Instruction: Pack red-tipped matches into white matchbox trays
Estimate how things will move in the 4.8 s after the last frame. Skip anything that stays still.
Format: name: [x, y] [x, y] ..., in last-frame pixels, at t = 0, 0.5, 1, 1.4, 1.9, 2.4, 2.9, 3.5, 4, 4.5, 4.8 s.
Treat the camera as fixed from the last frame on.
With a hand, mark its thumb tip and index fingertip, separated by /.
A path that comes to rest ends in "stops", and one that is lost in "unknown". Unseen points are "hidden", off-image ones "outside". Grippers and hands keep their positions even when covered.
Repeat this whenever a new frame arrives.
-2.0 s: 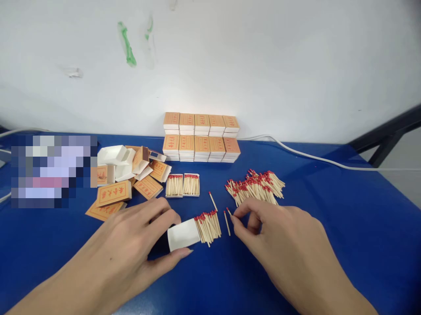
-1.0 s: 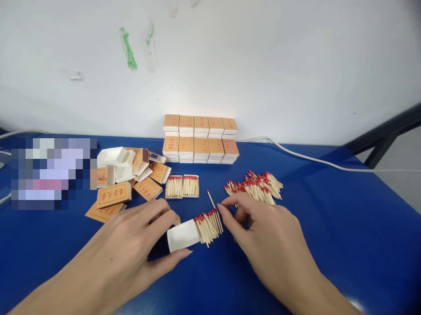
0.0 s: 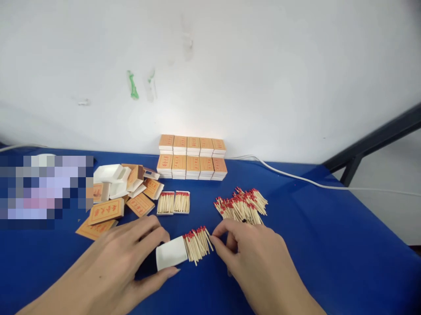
right hand: [217, 237]/[215, 245] [214, 234]/[214, 244] [226, 214]/[225, 220] [228, 211]/[229, 218] [233, 219]/[232, 227] [225, 225]/[225, 234] [226, 217]/[226, 222] [227, 218]/[225, 224] [205, 237]/[209, 248] [222, 218]/[222, 221] [223, 222]/[223, 228]

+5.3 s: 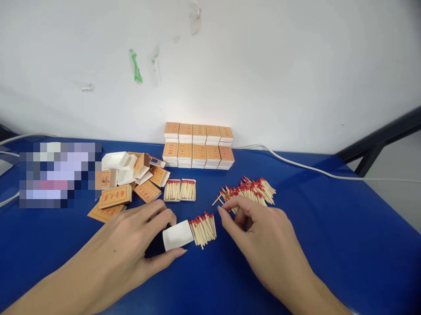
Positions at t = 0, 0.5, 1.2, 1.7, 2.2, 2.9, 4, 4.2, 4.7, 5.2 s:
white matchbox tray: [178, 235] [178, 235] [178, 235] [178, 235] [178, 235] [178, 235] [178, 235] [177, 234] [167, 227] [168, 227]
single red-tipped match: [217, 200] [217, 200] [217, 200] [220, 202] [219, 206] [216, 223] hidden hidden hidden hidden
left hand: [180, 243]/[172, 233] [181, 244]/[172, 234] [183, 242]/[173, 231] [181, 242]/[171, 233] [182, 244]/[171, 232] [181, 242]/[171, 233] [181, 243]/[171, 232] [181, 243]/[172, 233] [168, 228]/[163, 227] [170, 229]/[163, 229]
right hand: [222, 211]/[223, 221] [221, 203]/[221, 208] [222, 214]/[225, 227] [228, 205]/[225, 205] [226, 206]/[227, 207] [216, 224]/[217, 233] [222, 213]/[226, 220] [208, 224]/[220, 224] [193, 234]/[215, 225] [198, 230]/[214, 225]

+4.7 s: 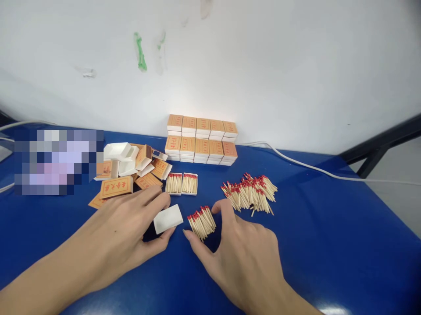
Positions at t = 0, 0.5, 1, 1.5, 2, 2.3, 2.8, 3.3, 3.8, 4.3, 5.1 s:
white matchbox tray: [168, 219] [169, 218] [175, 216] [196, 239] stops
bunch of red-tipped matches: [202, 223] [203, 219] [211, 215] stops
small pinch of red-tipped matches: hidden hidden hidden hidden hidden hidden [220, 207] [221, 205] [196, 235] [199, 240] [199, 240]
left hand: [169, 220]/[163, 219] [170, 221]/[164, 220] [174, 221]/[177, 211] [181, 241]/[195, 228] [180, 243]/[191, 230] [181, 242]/[192, 230] [182, 242]/[193, 231] [182, 244]/[194, 233] [186, 241]/[197, 233] [182, 242]/[194, 234] [182, 243]/[195, 234]
right hand: [193, 227]/[216, 219] [198, 223]/[215, 219] [207, 215]/[217, 214] [220, 210]/[228, 208] [215, 215]/[225, 208] [214, 213]/[224, 209] [221, 207]/[225, 212] [222, 208]/[224, 211] [199, 237]/[199, 238] [217, 213]/[217, 213] [227, 208]/[228, 214]

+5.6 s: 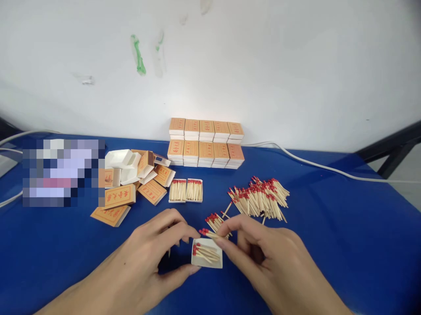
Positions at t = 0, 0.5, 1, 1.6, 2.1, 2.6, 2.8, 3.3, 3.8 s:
small pinch of red-tipped matches: [210, 234] [207, 249] stops
single red-tipped match: [228, 209] [228, 209] [228, 209] [228, 209] [228, 209] [223, 209] [229, 211] [227, 218] hidden
right hand: [218, 234]/[219, 241] [220, 249]/[216, 251] [220, 239]/[220, 244] [220, 233]/[223, 244] [233, 205]/[237, 213] [228, 208]/[230, 217] [234, 209]/[237, 218] [234, 218]/[235, 223] [218, 220]/[229, 227]

